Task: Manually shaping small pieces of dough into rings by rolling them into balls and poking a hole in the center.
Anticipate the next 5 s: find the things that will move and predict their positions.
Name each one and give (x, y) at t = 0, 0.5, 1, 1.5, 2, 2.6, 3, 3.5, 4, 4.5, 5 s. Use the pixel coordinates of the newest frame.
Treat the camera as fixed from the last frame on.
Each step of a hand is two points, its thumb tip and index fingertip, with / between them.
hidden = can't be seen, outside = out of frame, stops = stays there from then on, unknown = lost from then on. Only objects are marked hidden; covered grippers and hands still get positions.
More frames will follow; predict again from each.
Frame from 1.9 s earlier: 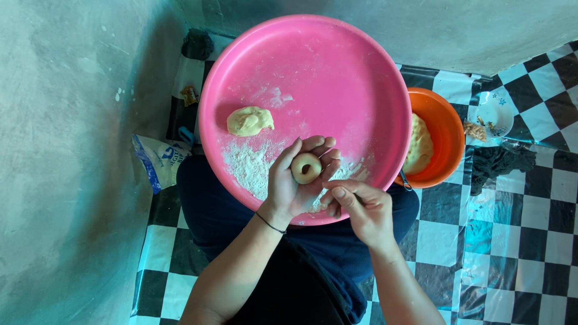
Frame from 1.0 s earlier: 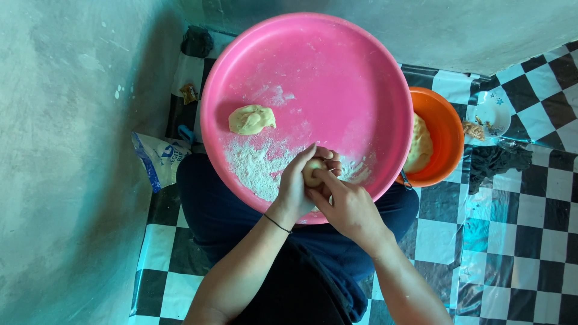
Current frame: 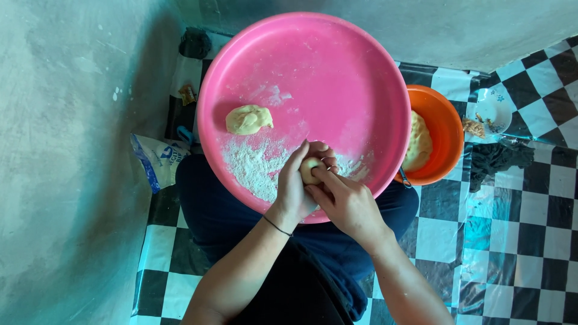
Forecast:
small dough ring: (312, 170) (307, 169) (313, 177) (318, 175) (306, 167) (306, 170) (306, 173) (313, 183) (315, 176) (306, 168) (316, 174)
left hand: (304, 142)/(322, 146) (287, 138)/(313, 141) (306, 152)/(323, 128) (309, 140)/(339, 140) (285, 130)/(315, 127) (292, 135)/(315, 134) (299, 143)/(314, 123) (310, 152)/(323, 135) (310, 149)/(324, 148) (286, 137)/(312, 129) (317, 157)/(327, 147)
right hand: (311, 186)/(312, 170) (311, 196)/(320, 162) (326, 200)/(326, 164) (319, 208)/(318, 165) (311, 208)/(307, 183) (313, 202)/(311, 168) (317, 201)/(318, 162) (318, 198)/(315, 178) (316, 194)/(317, 175) (331, 199)/(328, 179) (313, 192)/(314, 173)

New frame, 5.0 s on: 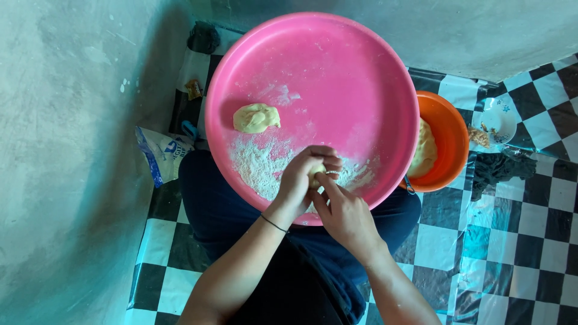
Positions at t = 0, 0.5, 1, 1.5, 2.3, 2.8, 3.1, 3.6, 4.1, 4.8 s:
small dough ring: (317, 175) (302, 160) (301, 159) (306, 162) (343, 139) (318, 126) (293, 96) (243, 91) (237, 91) (230, 96)
left hand: (319, 158)/(330, 148) (295, 138)/(307, 141) (295, 135)/(307, 140) (304, 139)/(317, 141) (307, 138)/(308, 129) (220, 147)/(224, 137) (230, 150)/(231, 138) stops
right hand: (314, 193)/(316, 174) (330, 188)/(330, 177) (338, 188)/(324, 187) (327, 187)/(314, 175) (341, 152)/(337, 143) (326, 138)/(323, 129) (294, 113)/(288, 100) (260, 89)/(255, 77) (239, 103)/(228, 76) (242, 98)/(238, 70)

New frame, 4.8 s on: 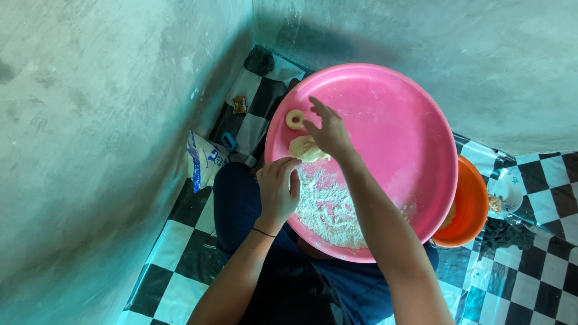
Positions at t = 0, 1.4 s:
right hand: (306, 124)/(309, 99) (292, 132)/(299, 121)

